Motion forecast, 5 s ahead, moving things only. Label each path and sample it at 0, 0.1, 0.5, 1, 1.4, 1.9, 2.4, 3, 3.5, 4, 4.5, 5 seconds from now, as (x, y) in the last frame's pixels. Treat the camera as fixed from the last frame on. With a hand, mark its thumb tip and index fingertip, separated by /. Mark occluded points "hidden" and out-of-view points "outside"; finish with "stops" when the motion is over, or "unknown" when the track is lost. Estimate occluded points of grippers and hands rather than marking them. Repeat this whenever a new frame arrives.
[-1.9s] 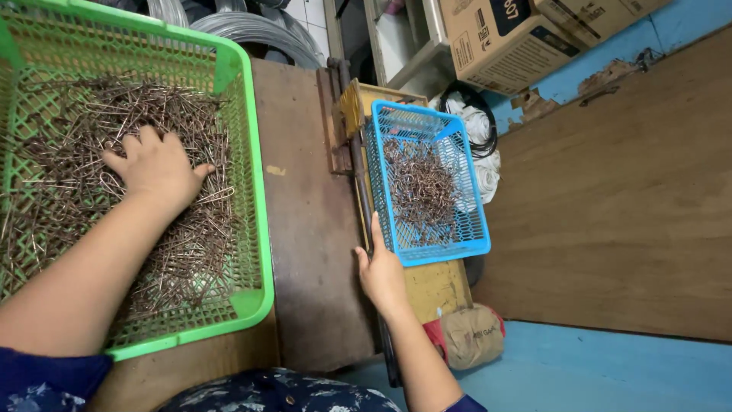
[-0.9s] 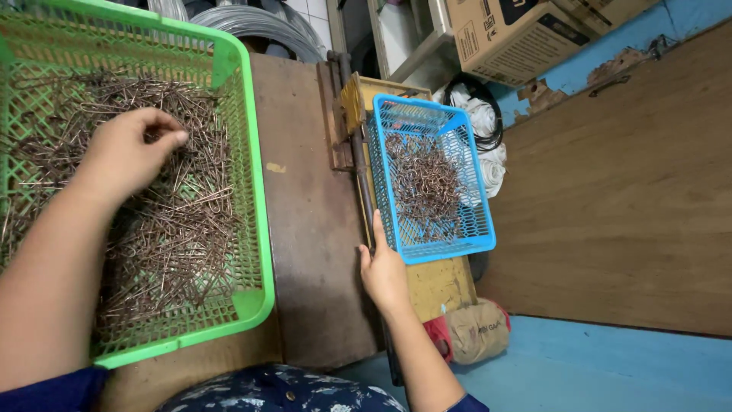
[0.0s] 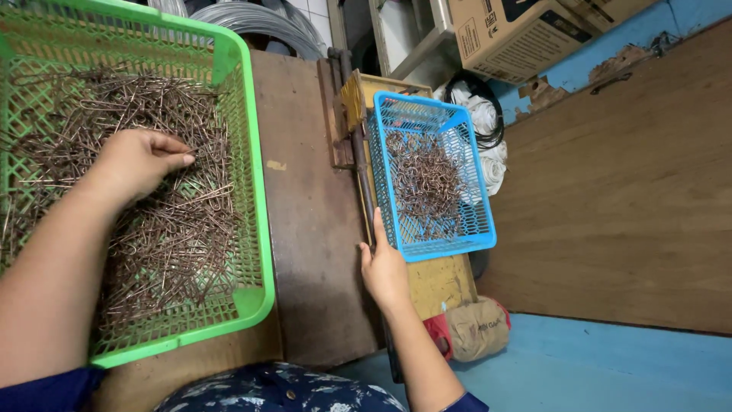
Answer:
long metal press lever: (373, 235) (373, 235) (370, 232) (382, 222) (397, 227) (381, 228) (369, 221) (368, 221) (367, 227) (363, 229) (365, 231) (363, 218)
bent copper wire piece: hidden (205, 143) (258, 136) (314, 128) (324, 127) (338, 126) (346, 124) stops
left hand: (192, 162)/(191, 153) (195, 160)/(193, 155) (188, 154)/(189, 151) (292, 137)/(289, 138) (303, 133)/(299, 134) (323, 128)/(324, 123) (327, 127)/(326, 124) (409, 200)/(416, 179) (413, 211)/(412, 186) (409, 215)/(408, 190) (409, 217)/(412, 192) (370, 180)/(360, 174)
right hand: (363, 246)/(378, 209) (363, 247)/(378, 209) (362, 249)/(377, 210) (379, 250)/(386, 201) (392, 247)/(396, 194) (377, 252)/(385, 204) (365, 258)/(378, 210) (365, 256)/(375, 220) (360, 259)/(375, 224) (361, 260)/(369, 224) (365, 260)/(369, 231) (357, 255)/(371, 220)

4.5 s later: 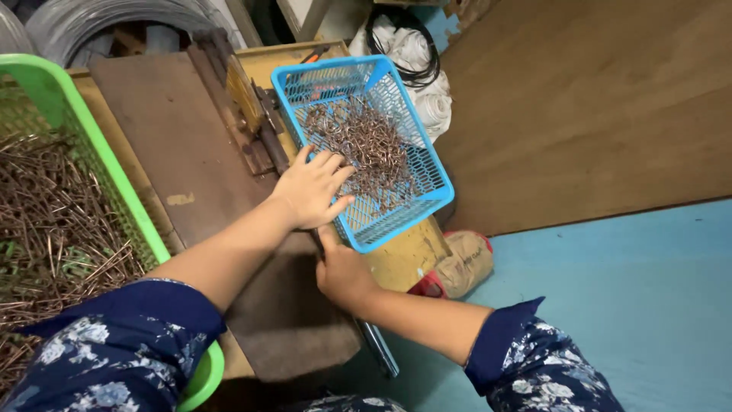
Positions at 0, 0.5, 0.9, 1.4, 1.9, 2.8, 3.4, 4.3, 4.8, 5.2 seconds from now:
long metal press lever: (312, 229) (305, 217) (301, 215) (337, 215) (345, 210) (303, 219) (305, 222) (317, 220) stops
bent copper wire piece: (250, 122) (250, 122) (236, 125) (236, 131) (243, 140) (275, 135) hidden hidden hidden hidden
left hand: (354, 200)/(350, 171) (299, 174)/(286, 169) (222, 126)/(225, 126) (204, 133)/(227, 124) (227, 139)/(227, 129) (268, 146)/(253, 65) (242, 202)/(231, 203) (98, 223)/(8, 188) (78, 244)/(56, 205) (80, 256)/(97, 231)
right hand: (323, 260)/(318, 227) (312, 258)/(316, 215) (313, 262)/(314, 214) (340, 248)/(330, 185) (341, 242)/(330, 178) (310, 258)/(310, 210) (311, 258)/(313, 209) (321, 251)/(322, 202) stops

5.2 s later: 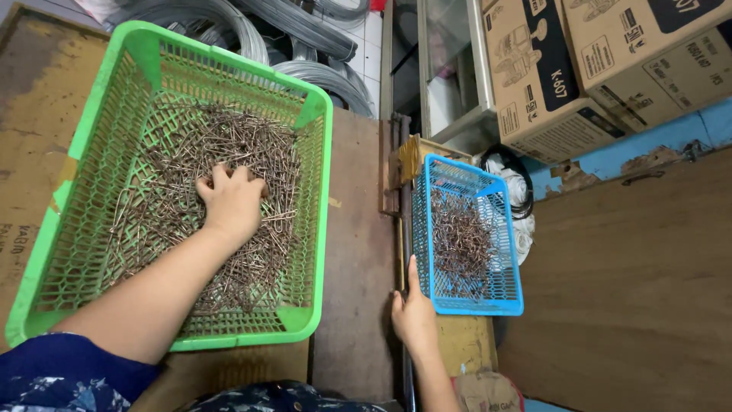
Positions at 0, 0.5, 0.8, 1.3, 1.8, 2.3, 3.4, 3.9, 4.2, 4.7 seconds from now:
long metal press lever: (406, 269) (406, 269) (406, 269) (406, 269) (406, 269) (405, 276) (439, 274) stops
bent copper wire piece: hidden hidden hidden hidden hidden (283, 187) (376, 183) (384, 179) stops
left hand: (250, 205)/(266, 196) (276, 173)/(274, 169) (282, 172)/(276, 175) (265, 206)/(255, 179) (250, 186)/(258, 187) (263, 196)/(267, 186) (349, 177)/(350, 174) (353, 180)/(353, 177) (352, 180)/(355, 178) (352, 183)/(351, 183)
right hand: (396, 295)/(415, 256) (397, 294)/(414, 256) (397, 295)/(415, 256) (398, 296)/(416, 257) (397, 295)/(415, 257) (392, 295)/(411, 256) (431, 301)/(440, 252) stops

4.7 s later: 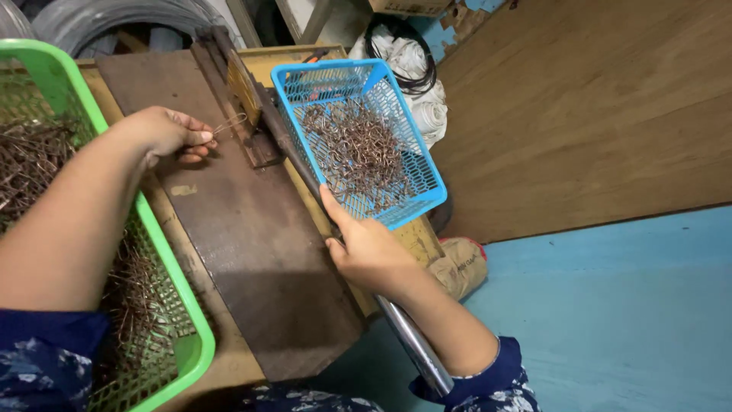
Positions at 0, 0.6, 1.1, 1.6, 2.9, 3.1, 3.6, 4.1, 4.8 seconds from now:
long metal press lever: (327, 211) (323, 211) (324, 211) (325, 215) (311, 218) (312, 217) (315, 223) stops
bent copper wire piece: (230, 124) (226, 120) (240, 121) (241, 119) (264, 116) stops
left hand: (211, 136)/(211, 136) (207, 132)/(209, 130) (228, 127)/(224, 121) (221, 126)/(220, 123) (251, 114)/(244, 84) (357, 181)/(357, 150) (358, 187)/(350, 161) (358, 192)/(346, 170) (357, 197)/(348, 170)
right hand: (331, 242)/(322, 185) (325, 242)/(318, 187) (326, 248)/(317, 192) (329, 250)/(323, 193) (316, 254)/(312, 203) (319, 253)/(318, 214) (317, 256)/(319, 216) stops

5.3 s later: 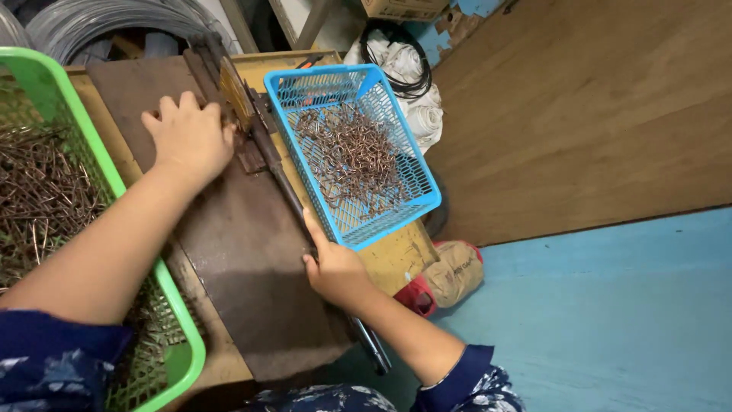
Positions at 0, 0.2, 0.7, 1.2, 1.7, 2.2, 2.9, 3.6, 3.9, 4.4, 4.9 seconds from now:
long metal press lever: (296, 213) (296, 214) (341, 198) (301, 219) (301, 220) (307, 224) stops
bent copper wire piece: (236, 126) (232, 127) (246, 183) (239, 179) (230, 174) hidden hidden hidden hidden hidden hidden
left hand: (225, 135)/(213, 124) (216, 131)/(218, 128) (223, 171)/(222, 173) (189, 160)/(177, 175) (225, 163)/(225, 159) (161, 167)/(141, 140) (139, 219)/(62, 184) (101, 210)/(100, 214) (97, 202)/(85, 184) (112, 220)/(62, 172) (115, 217)/(128, 202)
right hand: (306, 261)/(306, 212) (308, 262)/(304, 211) (344, 229)/(328, 171) (311, 259)/(308, 208) (309, 261)/(306, 210) (314, 252)/(312, 203) (320, 249)/(318, 201) stops

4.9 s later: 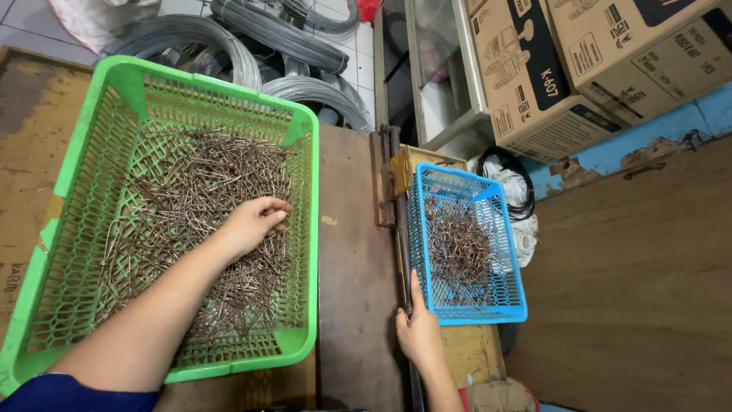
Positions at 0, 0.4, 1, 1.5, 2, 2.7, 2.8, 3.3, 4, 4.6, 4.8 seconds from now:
long metal press lever: (406, 282) (408, 284) (431, 274) (430, 273) (424, 275) (409, 276) (407, 275) (402, 280) stops
bent copper wire piece: hidden (301, 201) (364, 189) (381, 185) (384, 187) (394, 190) stops
left hand: (282, 217)/(291, 210) (291, 218)/(292, 209) (336, 187)/(334, 193) (367, 190)/(371, 188) (368, 192)/(370, 187) (359, 195)/(365, 173) (392, 200)/(402, 184) (447, 272)/(447, 245) (443, 276)/(438, 253) stops
right hand: (402, 313)/(416, 270) (397, 305)/(415, 269) (423, 305)/(429, 254) (422, 303)/(429, 253) (415, 307)/(422, 260) (400, 310)/(410, 266) (400, 307)/(409, 264) (392, 308)/(407, 281) (387, 308)/(400, 286) stops

